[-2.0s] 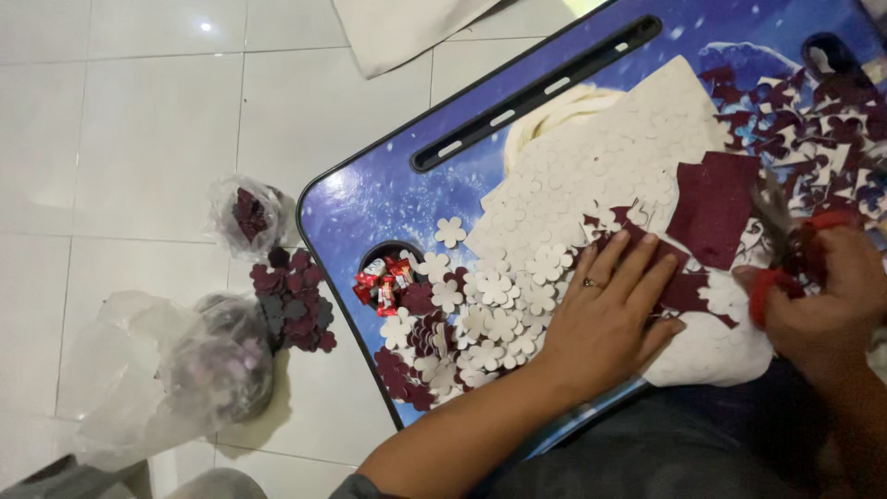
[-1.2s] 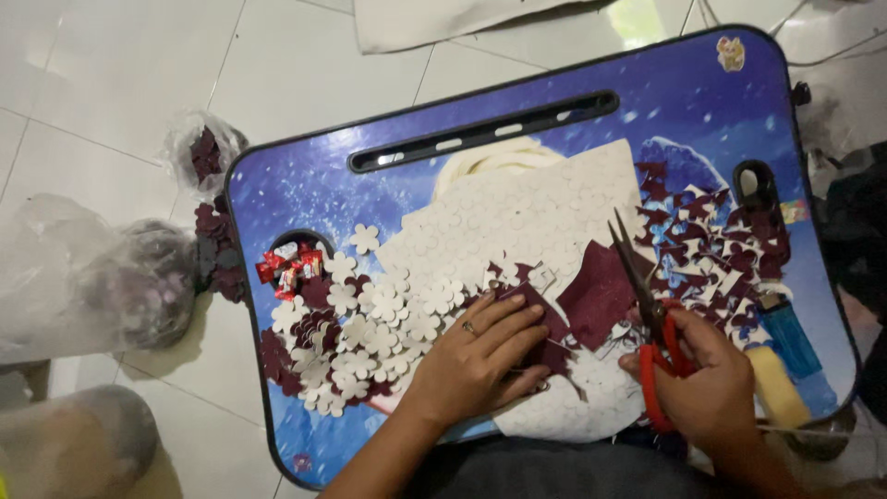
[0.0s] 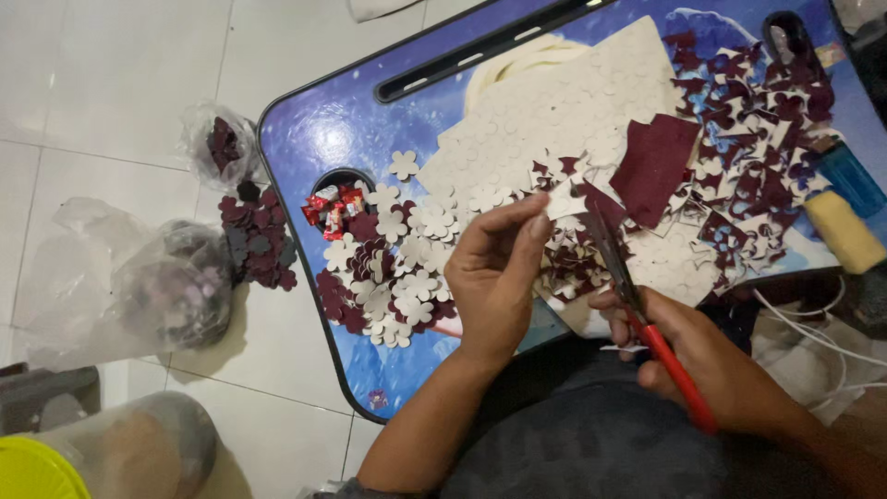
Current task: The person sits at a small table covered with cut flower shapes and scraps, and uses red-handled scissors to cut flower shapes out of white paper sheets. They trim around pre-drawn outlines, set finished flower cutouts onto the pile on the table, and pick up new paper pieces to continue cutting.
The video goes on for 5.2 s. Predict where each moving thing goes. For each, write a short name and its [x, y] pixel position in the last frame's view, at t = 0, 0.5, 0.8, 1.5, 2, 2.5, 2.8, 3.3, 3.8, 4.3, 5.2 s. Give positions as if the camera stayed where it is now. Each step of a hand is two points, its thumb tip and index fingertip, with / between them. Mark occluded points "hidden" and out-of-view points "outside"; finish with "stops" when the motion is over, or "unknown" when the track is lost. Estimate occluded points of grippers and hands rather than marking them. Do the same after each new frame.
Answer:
red-handled scissors: [636, 312] [614, 309] [618, 288] [615, 296] [623, 307] [629, 311] [628, 311] [628, 319] [628, 322] [631, 325] [622, 305]
small white paper flower piece: [563, 204] [555, 219] [573, 239] [568, 241] [568, 247] [572, 255] [570, 255] [562, 253] [558, 252] [558, 252] [586, 250]
left hand: [538, 221]/[535, 198] [556, 238]/[540, 212] [576, 254]/[551, 210] [574, 257]/[555, 222] [569, 254]/[555, 223] [574, 268]/[553, 213] [567, 264]/[547, 210] [552, 254]/[526, 200] [545, 248]/[516, 197] [544, 249]/[518, 201] [579, 261]/[570, 243]
right hand: [637, 374]/[597, 299] [631, 362]/[579, 313] [634, 339]/[581, 286] [635, 346]/[593, 322] [623, 344]/[593, 318] [656, 360]/[600, 319] [652, 365]/[609, 334] [640, 375]/[615, 343] [640, 398]/[626, 349] [643, 398]/[638, 358] [652, 357]/[583, 312]

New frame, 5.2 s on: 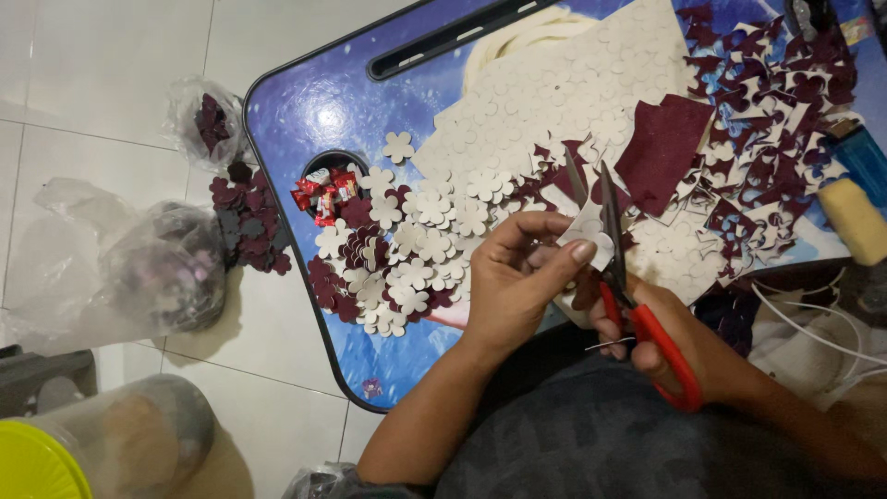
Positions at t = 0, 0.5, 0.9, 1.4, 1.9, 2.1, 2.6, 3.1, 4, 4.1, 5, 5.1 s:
small white paper flower piece: [588, 237] [592, 242] [584, 243] [589, 251] [572, 247] [567, 245] [562, 235] [572, 246] [568, 225] [570, 228] [574, 234] [574, 235]
left hand: [580, 249]/[571, 230] [587, 256]/[578, 240] [578, 244]/[573, 228] [581, 254]/[572, 219] [564, 245]/[547, 201] [561, 241]/[543, 196] [562, 243]/[535, 185] [581, 257]/[553, 189] [564, 244]/[530, 181] stops
right hand: [652, 349]/[582, 300] [645, 346]/[591, 311] [638, 347]/[593, 309] [657, 346]/[591, 312] [656, 344]/[608, 320] [651, 349]/[607, 330] [620, 349]/[608, 327] [647, 354]/[607, 312] [622, 347]/[610, 318] [630, 359]/[605, 315] [631, 362]/[622, 330] [618, 362]/[620, 329]

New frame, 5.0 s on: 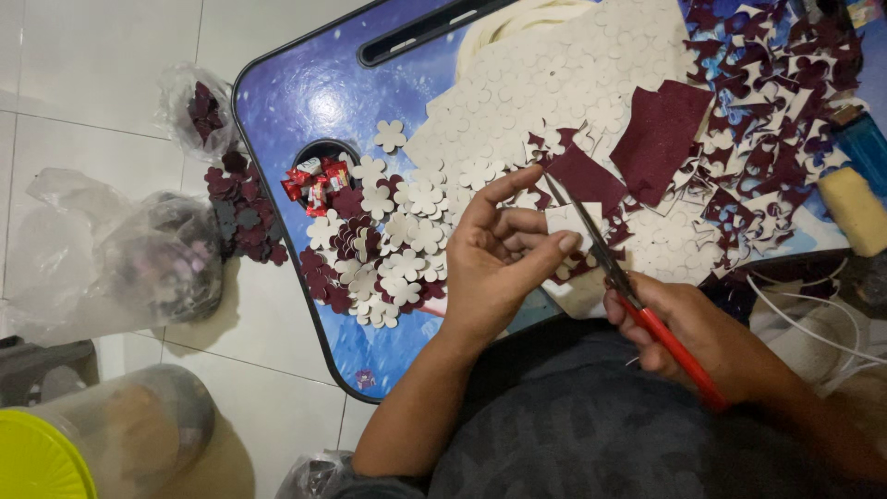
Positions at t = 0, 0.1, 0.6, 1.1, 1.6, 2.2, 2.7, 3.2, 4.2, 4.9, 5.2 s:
small white paper flower piece: [571, 225] [571, 225] [568, 225] [576, 231] [592, 238] [583, 235] [591, 249] [582, 250] [563, 226] [571, 239] [566, 234]
left hand: [567, 242]/[534, 174] [566, 240]/[533, 172] [559, 230]/[529, 167] [571, 243]/[558, 212] [586, 249]/[571, 244] [575, 239]/[564, 219] [587, 257]/[575, 220] [577, 252]/[573, 221] [571, 240]/[545, 187] [577, 254]/[549, 179] [570, 248]/[538, 171]
right hand: [628, 353]/[620, 321] [615, 354]/[617, 319] [623, 359]/[621, 324] [648, 345]/[600, 307] [643, 336]/[591, 304] [628, 350]/[604, 312] [659, 346]/[604, 304] [660, 349]/[616, 316] [629, 346]/[609, 309] [643, 345]/[615, 316] [652, 355]/[616, 317]

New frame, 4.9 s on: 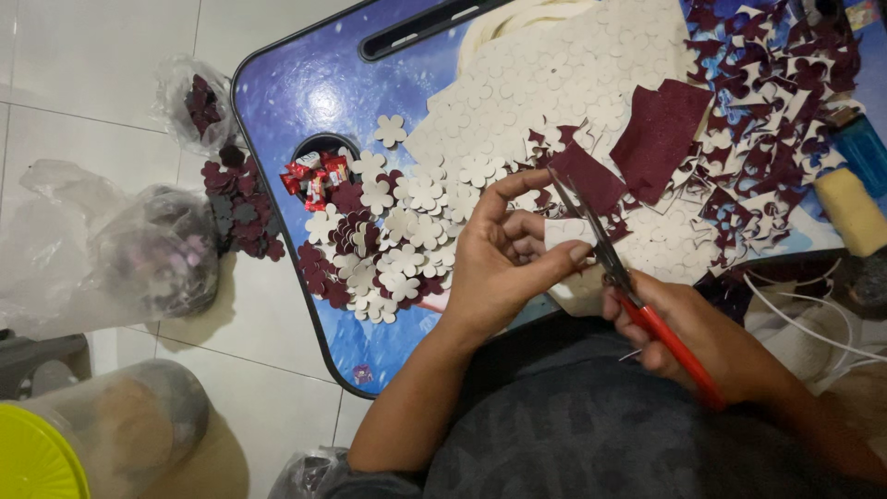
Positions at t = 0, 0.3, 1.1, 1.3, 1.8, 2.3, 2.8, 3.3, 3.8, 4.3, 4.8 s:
red-handled scissors: [629, 294] [629, 295] [632, 298] [636, 300] [636, 303] [616, 285] [613, 281] [628, 292] [628, 292] [630, 298] [629, 303]
small white paper flower piece: [568, 237] [564, 231] [572, 236] [575, 235] [573, 234] [585, 236] [582, 230] [589, 250] [579, 251] [569, 247] [561, 241]
left hand: [574, 251]/[547, 177] [568, 246]/[537, 169] [570, 242]/[529, 160] [570, 241]/[522, 154] [564, 241]/[533, 170] [585, 251]/[566, 240] [583, 243]/[569, 234] [589, 260]/[580, 232] [574, 252]/[565, 223] [562, 241]/[544, 227] [551, 236]/[542, 219]
right hand: [639, 343]/[611, 314] [647, 353]/[611, 315] [641, 357]/[612, 314] [648, 361]/[623, 323] [639, 364]/[624, 324] [643, 345]/[585, 305] [627, 341]/[589, 302] [655, 341]/[586, 293] [629, 348]/[609, 310] [634, 352]/[621, 321] [611, 364]/[622, 328]

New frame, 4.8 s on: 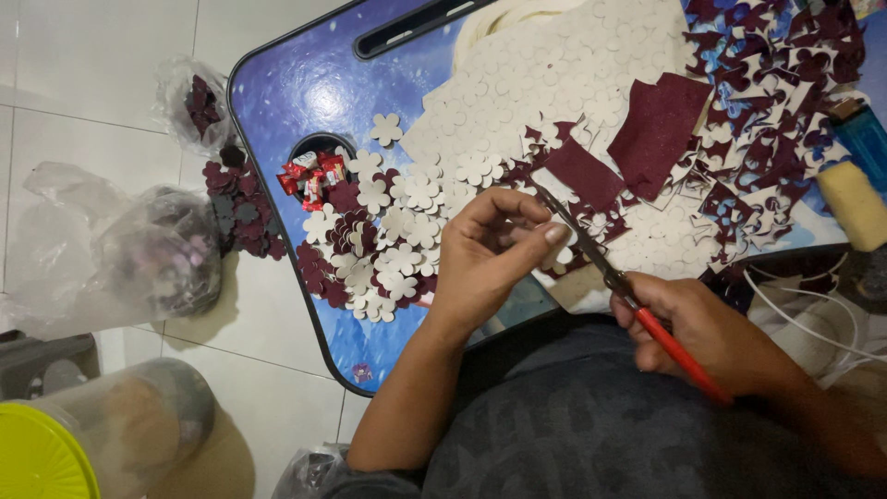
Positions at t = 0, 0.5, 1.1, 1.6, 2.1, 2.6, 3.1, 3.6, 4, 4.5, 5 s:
red-handled scissors: [631, 299] [650, 283] [629, 289] [631, 290] [634, 288] [634, 293] [632, 292] [632, 295] [633, 298] [624, 284] [622, 282]
small white paper flower piece: [561, 238] [531, 194] [561, 214] [566, 221] [565, 218] [560, 217] [557, 216] [573, 232] [568, 233] [587, 236] [598, 235]
left hand: [551, 233]/[542, 216] [532, 208]/[520, 169] [556, 233]/[557, 200] [565, 238]/[561, 210] [563, 234]/[559, 205] [554, 228]/[549, 200] [552, 222]/[547, 196] [568, 240]/[557, 212] [566, 234]/[556, 210] [577, 248]/[565, 220] [581, 244]/[574, 234]
right hand: [613, 361]/[624, 324] [660, 327]/[603, 297] [611, 343]/[596, 296] [614, 344]/[600, 294] [613, 342]/[615, 302] [621, 352]/[621, 309] [608, 349]/[619, 308] [626, 359]/[609, 308] [617, 363]/[612, 310] [655, 342]/[596, 304] [651, 342]/[593, 301]

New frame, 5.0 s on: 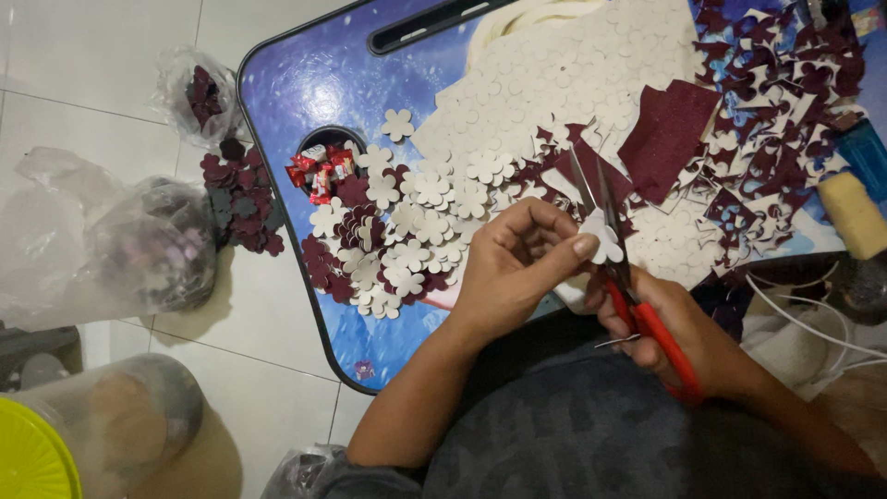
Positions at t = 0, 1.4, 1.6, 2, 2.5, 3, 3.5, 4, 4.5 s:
red-handled scissors: [624, 286] [633, 296] [630, 295] [631, 296] [633, 300] [632, 305] [635, 297] [635, 287] [629, 292]
small white paper flower piece: [601, 238] [597, 258] [595, 258] [585, 256] [575, 250] [564, 245] [549, 224] [526, 205] [552, 211]
left hand: [585, 247]/[577, 236] [591, 265]/[582, 234] [587, 261]/[580, 234] [578, 257]/[572, 231] [568, 248]/[558, 214] [558, 239]/[539, 216] [537, 215]/[530, 205] [531, 210]/[528, 177] [547, 223]/[552, 196]
right hand: [654, 344]/[593, 304] [649, 357]/[599, 308] [647, 351]/[609, 311] [637, 356]/[608, 315] [648, 356]/[620, 324] [622, 370]/[623, 329] [623, 351]/[625, 318] [643, 335]/[607, 302] [639, 345]/[594, 301]

